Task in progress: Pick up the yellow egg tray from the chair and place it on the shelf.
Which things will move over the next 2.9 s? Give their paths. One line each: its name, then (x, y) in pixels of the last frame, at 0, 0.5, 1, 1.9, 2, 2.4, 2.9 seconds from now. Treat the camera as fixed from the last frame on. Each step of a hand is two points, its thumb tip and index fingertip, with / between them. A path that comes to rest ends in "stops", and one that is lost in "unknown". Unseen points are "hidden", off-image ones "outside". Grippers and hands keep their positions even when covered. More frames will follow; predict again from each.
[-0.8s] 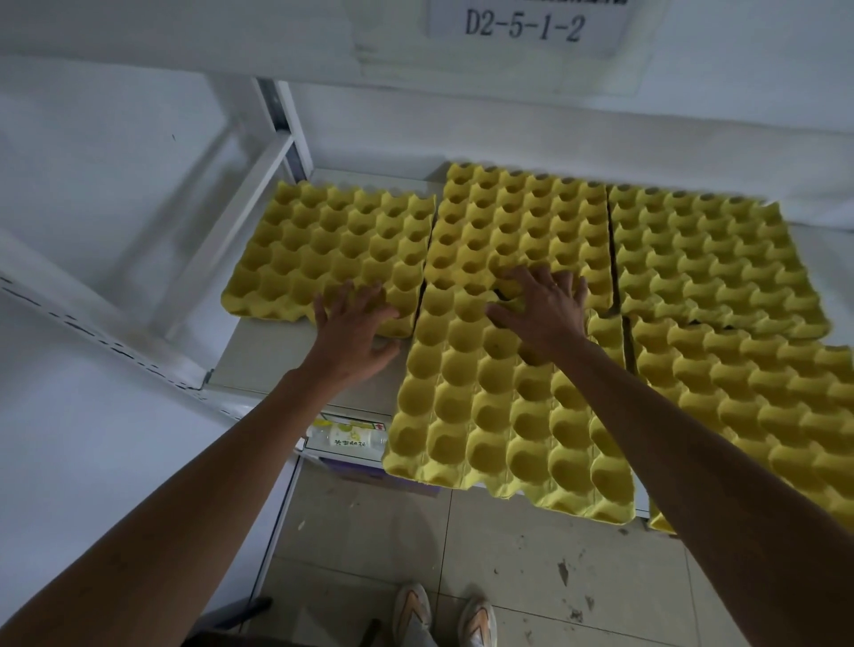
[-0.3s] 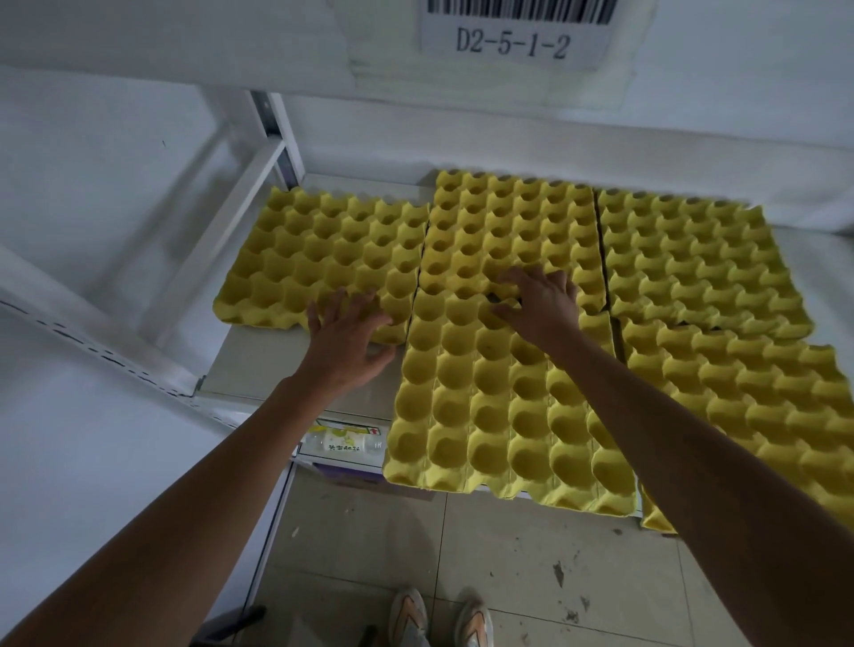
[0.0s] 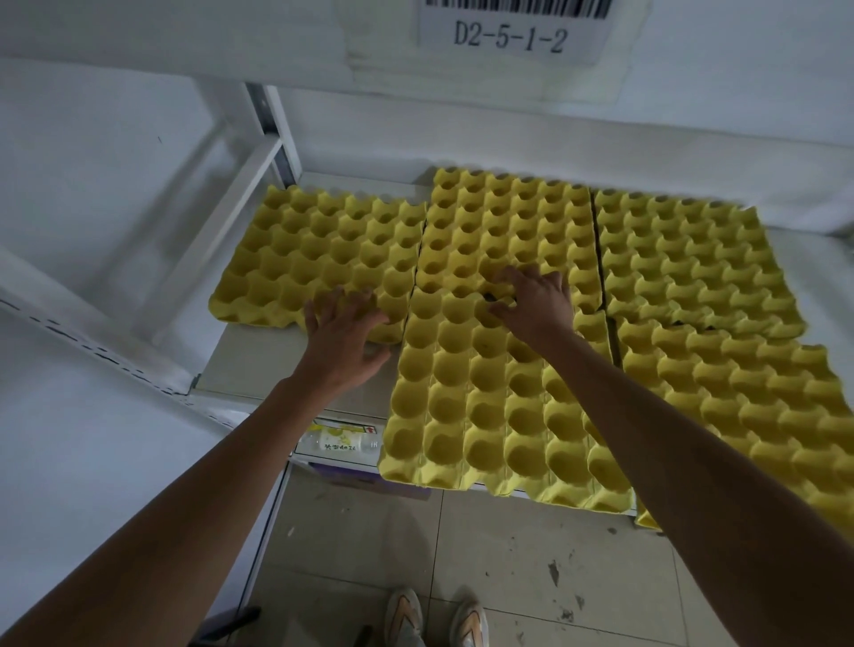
yellow egg tray: (504, 399) (500, 396) (497, 398) (490, 396) (489, 397) (485, 396) (480, 395)
yellow egg tray: (745, 420) (745, 420) (740, 436) (723, 429) (721, 429) stops
left hand: (389, 352)/(385, 325) (411, 334)/(411, 295) (559, 329)/(556, 280) (558, 334)/(546, 286) (557, 332)/(546, 286) (553, 320)/(544, 281) (553, 319)/(540, 280)
right hand: (488, 308)/(497, 281) (546, 296)/(557, 263) (697, 356)/(695, 301) (680, 342)/(685, 300) (682, 340)/(685, 303) (676, 340)/(680, 302) (678, 344)/(678, 301)

